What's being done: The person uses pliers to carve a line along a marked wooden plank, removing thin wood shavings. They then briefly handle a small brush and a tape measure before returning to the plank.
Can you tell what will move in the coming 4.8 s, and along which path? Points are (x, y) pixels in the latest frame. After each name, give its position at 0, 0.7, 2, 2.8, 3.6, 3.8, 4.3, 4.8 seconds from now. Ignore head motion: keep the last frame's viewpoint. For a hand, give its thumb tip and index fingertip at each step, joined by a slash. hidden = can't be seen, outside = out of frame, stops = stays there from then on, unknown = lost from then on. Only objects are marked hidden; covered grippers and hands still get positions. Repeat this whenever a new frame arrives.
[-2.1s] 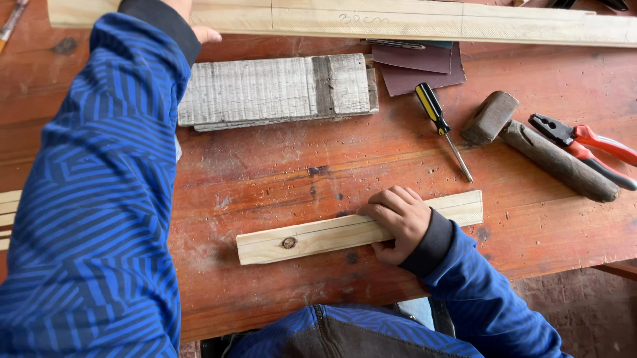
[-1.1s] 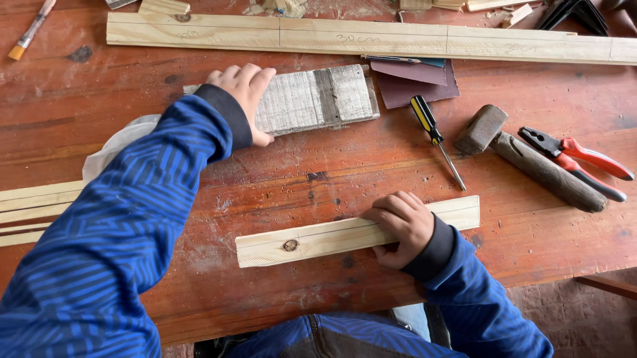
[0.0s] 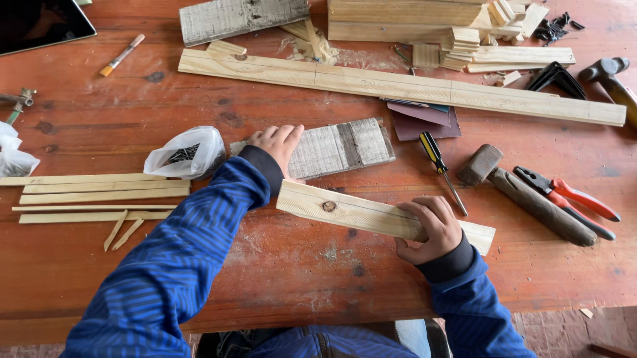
short pine plank with knot and pencil line: (380, 218) (386, 207) (353, 214) (346, 217) (332, 218) (338, 216) (358, 200) (360, 202)
weathered gray wood block: (317, 151) (310, 197) (318, 192) stops
left hand: (299, 182)/(302, 127) (308, 246)/(281, 179) (289, 249)/(280, 220) (283, 243)/(273, 213) (273, 250)/(255, 219) (282, 255)/(258, 210) (376, 216)/(379, 181) (387, 215)/(388, 190)
right hand: (395, 238)/(399, 205) (392, 231)/(399, 198) (368, 224)/(357, 198) (415, 184)/(419, 176) (491, 184)/(490, 181) (511, 204)/(510, 201) (571, 201)/(577, 204) (553, 207)/(561, 212)

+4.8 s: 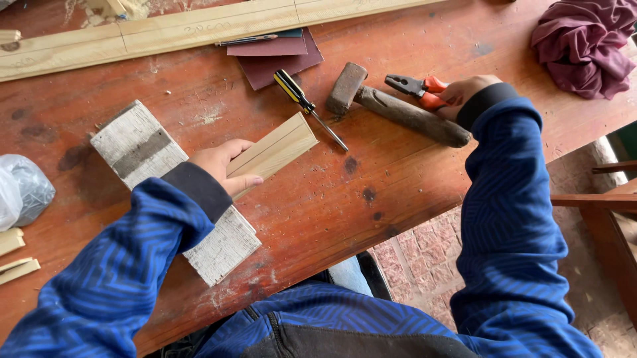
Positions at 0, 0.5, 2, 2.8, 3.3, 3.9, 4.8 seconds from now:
short pine plank with knot and pencil line: (234, 174) (175, 244) (107, 307) (116, 315) (116, 318) (134, 291) (140, 291)
pliers with orange and gray handles: (433, 92) (516, 85) (245, 263) (271, 255) (277, 260) (285, 246) (276, 248)
left hand: (259, 182)/(257, 151) (190, 246)/(176, 222) (129, 314)/(98, 288) (140, 317)/(105, 296) (140, 319)/(105, 297) (159, 297)/(125, 274) (143, 291)/(124, 275)
right hand: (430, 107)/(442, 109) (505, 124)/(512, 88) (235, 286)/(246, 259) (259, 274)/(242, 243) (260, 280)/(263, 251) (289, 271)/(273, 241) (288, 284)/(268, 263)

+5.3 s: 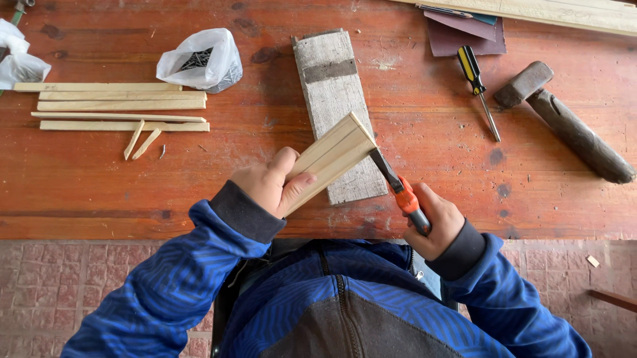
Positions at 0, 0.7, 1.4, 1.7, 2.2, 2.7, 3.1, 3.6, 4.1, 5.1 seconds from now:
short pine plank with knot and pencil line: (289, 189) (288, 181) (288, 188) (283, 195) (285, 200) (286, 199) (291, 200) (303, 203) (307, 208) (304, 191)
pliers with orange and gray handles: (405, 197) (385, 194) (369, 225) (370, 219) (377, 218) (382, 215) (389, 220) (400, 229) (401, 232) (402, 217)
left hand: (311, 177)/(295, 165) (305, 159)/(294, 160) (306, 162)/(298, 168) (304, 171)/(294, 172) (305, 176)/(293, 175) (305, 184)/(291, 175) (312, 194)/(296, 179) (324, 198)/(307, 184) (323, 200)/(310, 190) (320, 179)/(308, 179)
right hand: (416, 229)/(404, 206) (410, 226)/(387, 198) (386, 275)/(371, 243) (382, 262)/(373, 241) (384, 257)/(375, 225) (391, 247)/(382, 224) (390, 250)/(387, 207) (404, 257)/(394, 226) (407, 255)/(394, 227) (408, 243)/(391, 204)

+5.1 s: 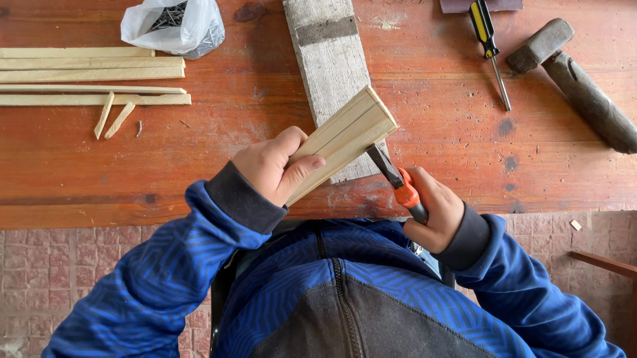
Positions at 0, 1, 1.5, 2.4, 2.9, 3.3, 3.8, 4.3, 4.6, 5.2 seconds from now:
short pine plank with knot and pencil line: (302, 169) (300, 161) (300, 170) (300, 178) (298, 177) (300, 174) (297, 178) (295, 180) (296, 170) (293, 171)
pliers with orange and gray handles: (405, 193) (383, 215) (375, 219) (374, 225) (374, 223) (376, 221) (386, 216) (386, 216) (387, 208) (389, 209)
left hand: (319, 155)/(305, 155) (315, 138)/(304, 144) (325, 152)/(309, 149) (324, 167)/(306, 156) (321, 161)/(303, 155) (323, 156)/(308, 156) (317, 161)/(302, 160) (317, 162)/(301, 163) (317, 164)/(296, 153) (314, 157)/(295, 157)
right hand: (411, 220)/(394, 179) (384, 229)/(379, 213) (372, 234)/(368, 215) (365, 255)/(366, 227) (366, 249)/(368, 223) (369, 250)/(371, 222) (379, 243)/(379, 219) (375, 245)/(376, 221) (374, 233)/(379, 208) (377, 235)/(384, 213)

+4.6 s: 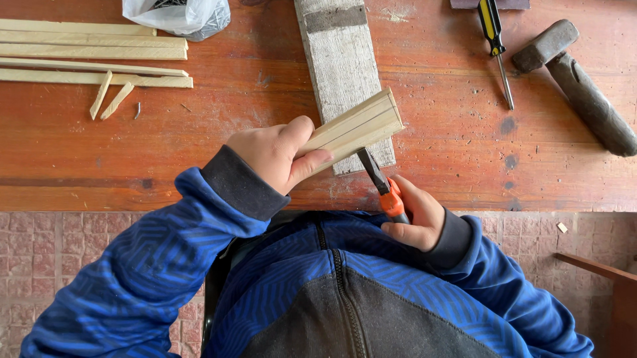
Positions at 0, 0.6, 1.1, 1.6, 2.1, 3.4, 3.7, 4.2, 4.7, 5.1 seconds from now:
short pine plank with knot and pencil line: (304, 157) (299, 159) (301, 159) (300, 159) (301, 166) (302, 161) (303, 162) (303, 141) (306, 95) (324, 97)
pliers with orange and gray handles: (391, 201) (392, 202) (380, 208) (369, 212) (373, 212) (375, 210) (382, 199) (401, 168) (406, 125) (416, 129)
left hand: (326, 152)/(304, 140) (322, 145)/(302, 145) (322, 143)/(304, 145) (322, 143)/(304, 146) (321, 153)/(304, 147) (322, 147)/(305, 144) (307, 171)/(296, 164) (307, 123)/(303, 135) (308, 68)/(303, 83) (336, 72)/(329, 81)
right hand: (377, 225)/(382, 200) (379, 228)/(387, 205) (397, 215)/(374, 204) (376, 237)/(358, 205) (363, 241)/(368, 211) (367, 238)/(371, 208) (372, 228)/(373, 197) (399, 198)/(389, 165) (415, 150)/(418, 108) (419, 148)/(424, 132)

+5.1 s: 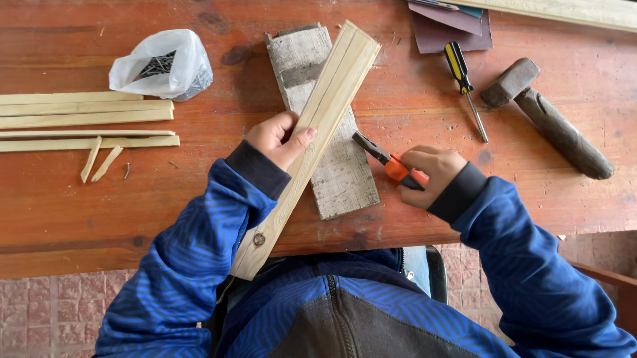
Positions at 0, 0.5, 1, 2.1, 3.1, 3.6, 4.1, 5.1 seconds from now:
short pine plank with knot and pencil line: (306, 151) (323, 144) (302, 140) (307, 142) (312, 144) (308, 140) (306, 139) (304, 134)
pliers with orange and gray handles: (398, 170) (430, 152) (377, 172) (390, 165) (401, 167) (395, 163) (397, 163) (389, 156)
left hand: (315, 129)/(309, 135) (328, 131)/(326, 129) (312, 124)/(309, 125) (309, 135)/(314, 126) (311, 136)/(316, 136) (316, 137)/(315, 129) (314, 134)/(310, 129) (308, 120)/(307, 121)
right hand: (403, 188)/(406, 173) (444, 206)/(435, 165) (417, 237)/(384, 194) (429, 201)/(399, 171) (430, 193)/(405, 179) (425, 191)/(404, 177) (427, 192)/(405, 177) (418, 195)/(393, 177)

